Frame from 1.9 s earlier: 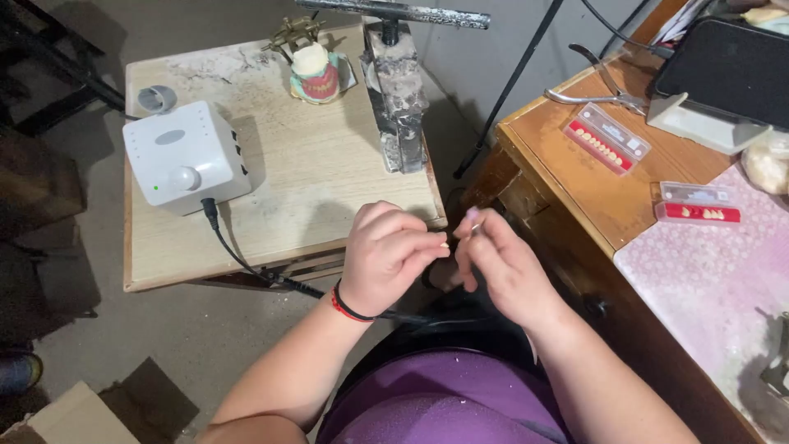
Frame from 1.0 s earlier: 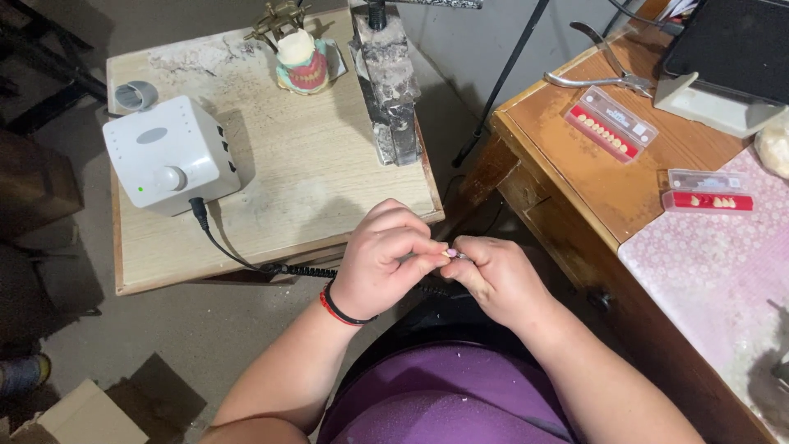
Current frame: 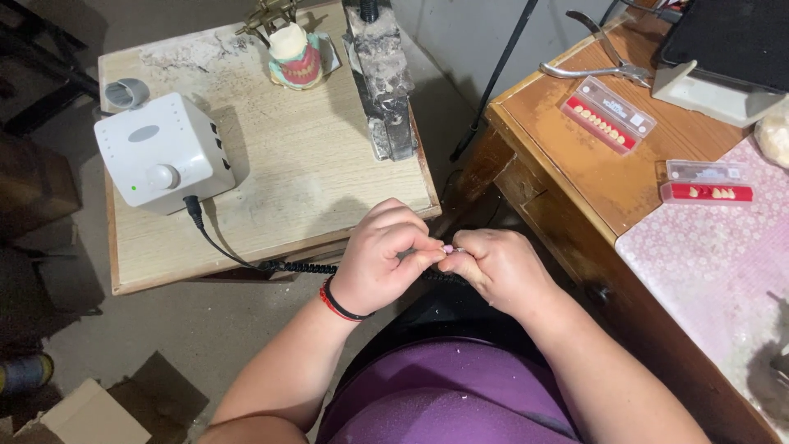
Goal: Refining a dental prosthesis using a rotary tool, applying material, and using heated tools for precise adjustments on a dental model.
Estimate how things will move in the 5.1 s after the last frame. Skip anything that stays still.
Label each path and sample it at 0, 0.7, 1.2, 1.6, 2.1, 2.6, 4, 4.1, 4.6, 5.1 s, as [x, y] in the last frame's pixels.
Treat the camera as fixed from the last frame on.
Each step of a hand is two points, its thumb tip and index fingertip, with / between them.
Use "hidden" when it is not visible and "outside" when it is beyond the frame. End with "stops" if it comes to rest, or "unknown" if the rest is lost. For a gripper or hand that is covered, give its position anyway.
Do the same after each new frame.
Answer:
small artificial tooth: [443, 249] [443, 253] [447, 251] [445, 253] [444, 254] [447, 256] stops
left hand: [445, 249]/[438, 250] [447, 254]/[438, 255] [449, 251]/[443, 252] [448, 252]/[440, 254] [448, 254]/[439, 257] stops

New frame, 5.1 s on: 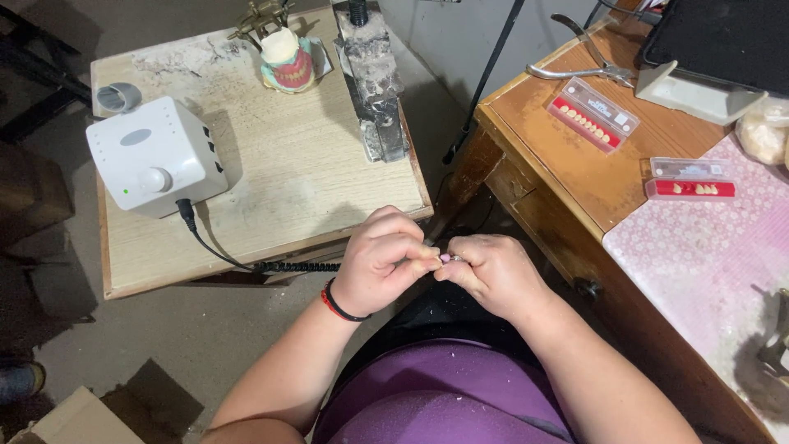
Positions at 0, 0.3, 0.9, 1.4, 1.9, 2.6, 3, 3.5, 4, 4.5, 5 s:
rotary handpiece with pink grinding bit: [465, 260] [465, 262] [466, 261] [465, 263] [465, 263] [466, 264] [467, 262] [469, 261] [499, 263] [496, 270] [504, 263]
small artificial tooth: [440, 259] [439, 259] [440, 260] [441, 263] [440, 262] [442, 260] [442, 261] [442, 261] [456, 260] [467, 267] [461, 268]
left hand: [441, 258]/[434, 259] [441, 259]/[436, 260] [442, 260]/[433, 261] [443, 260]/[433, 264] [445, 261]/[435, 264] [444, 260]/[435, 263] [447, 258]/[438, 263] [446, 260]/[438, 264] [456, 261]/[443, 263] [469, 280]/[463, 268] [463, 270]/[459, 260]
right hand: [433, 263]/[459, 271] [434, 261]/[455, 277] [434, 264]/[462, 273] [436, 269]/[462, 274] [436, 266]/[459, 271] [434, 266]/[461, 275] [438, 265]/[462, 275] [437, 266]/[462, 269] [451, 261]/[444, 255] [468, 267]/[462, 261] [463, 263]/[460, 265]

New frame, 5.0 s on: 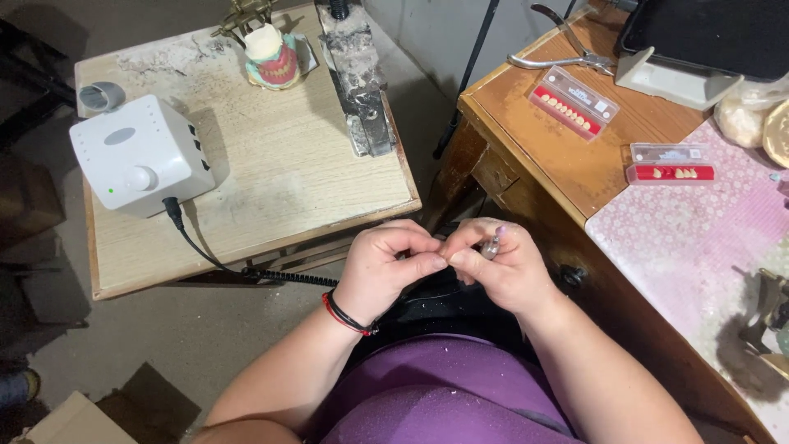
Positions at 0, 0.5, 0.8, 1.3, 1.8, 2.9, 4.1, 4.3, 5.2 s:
rotary handpiece with pink grinding bit: [487, 253] [476, 259] [478, 256] [477, 256] [473, 254] [473, 271] [476, 271] [473, 262] [463, 266]
small artificial tooth: [446, 259] [441, 241] [443, 249] [447, 252] [443, 256] [444, 248] [442, 263] [433, 258] [434, 263]
left hand: [448, 262]/[444, 251] [438, 242]/[435, 232] [442, 249]/[437, 241] [448, 256]/[442, 245] [443, 255]/[436, 249] [443, 247]/[443, 244] [447, 262]/[441, 262] [442, 265]/[430, 261] [445, 277]/[430, 266]
right hand: [448, 254]/[445, 255] [448, 240]/[441, 241] [445, 250]/[442, 252] [449, 244]/[444, 257] [447, 247]/[442, 258] [445, 245]/[440, 251] [444, 258]/[447, 267] [444, 257]/[447, 268] [431, 275]/[450, 270]

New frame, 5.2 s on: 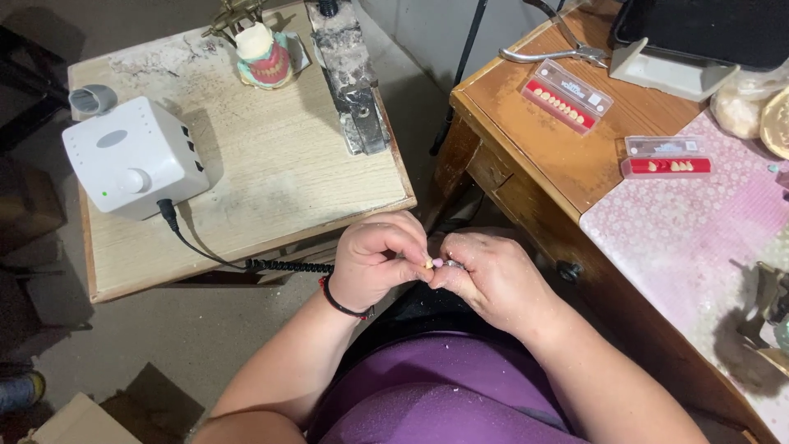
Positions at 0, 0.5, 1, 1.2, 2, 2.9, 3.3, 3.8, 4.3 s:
rotary handpiece with pink grinding bit: [459, 265] [457, 263] [455, 265] [454, 264] [452, 262] [457, 261] [465, 261] [480, 268] [460, 255]
right hand: [427, 274]/[446, 268] [428, 272]/[448, 267] [428, 274]/[450, 267] [426, 274]/[450, 268] [426, 274]/[452, 266] [429, 277]/[451, 264] [430, 270]/[444, 265] [436, 266]/[439, 268] [433, 258]/[433, 258]

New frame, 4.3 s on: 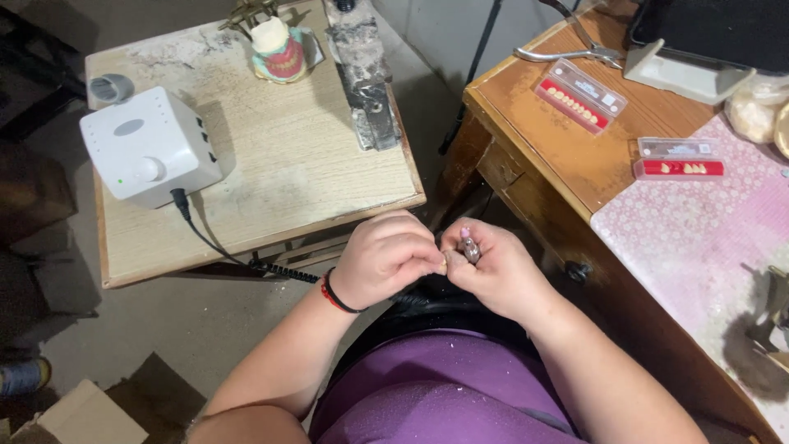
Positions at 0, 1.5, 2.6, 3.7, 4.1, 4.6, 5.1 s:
rotary handpiece with pink grinding bit: [471, 252] [460, 221] [249, 145] hidden hidden hidden hidden
hinged green dental model with pink wax: [773, 321] [773, 321] [773, 321] [697, 310] [704, 348] [702, 354] [703, 361]
left hand: [445, 259]/[438, 261] [262, 177]/[204, 106] [288, 189]/[260, 158] outside outside outside outside
right hand: [443, 254]/[443, 254] [421, 232]/[416, 216] [703, 423]/[716, 401] outside outside outside outside

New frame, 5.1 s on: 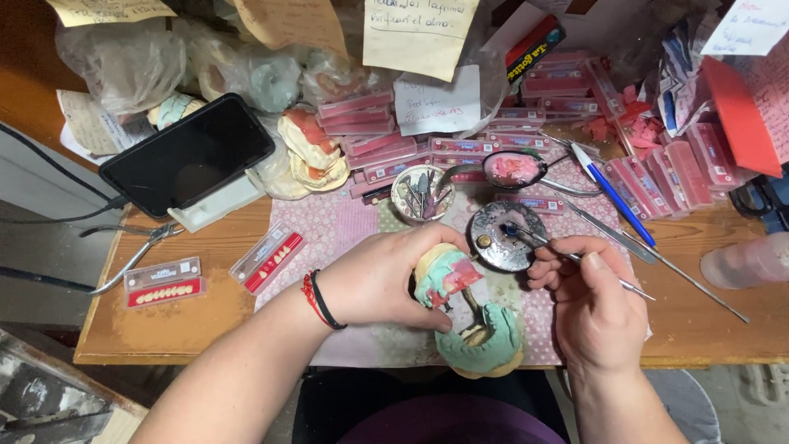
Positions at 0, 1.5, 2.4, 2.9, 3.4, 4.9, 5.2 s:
metal wax spatula: [577, 261] [583, 268] [509, 348] [512, 355] [579, 355] [572, 293] [532, 347]
right hand: [586, 257]/[558, 248] [592, 264]/[565, 253] [521, 356]/[490, 338] [523, 364]/[495, 342] [571, 349]/[550, 331] [592, 296]/[565, 285] [535, 356]/[514, 336]

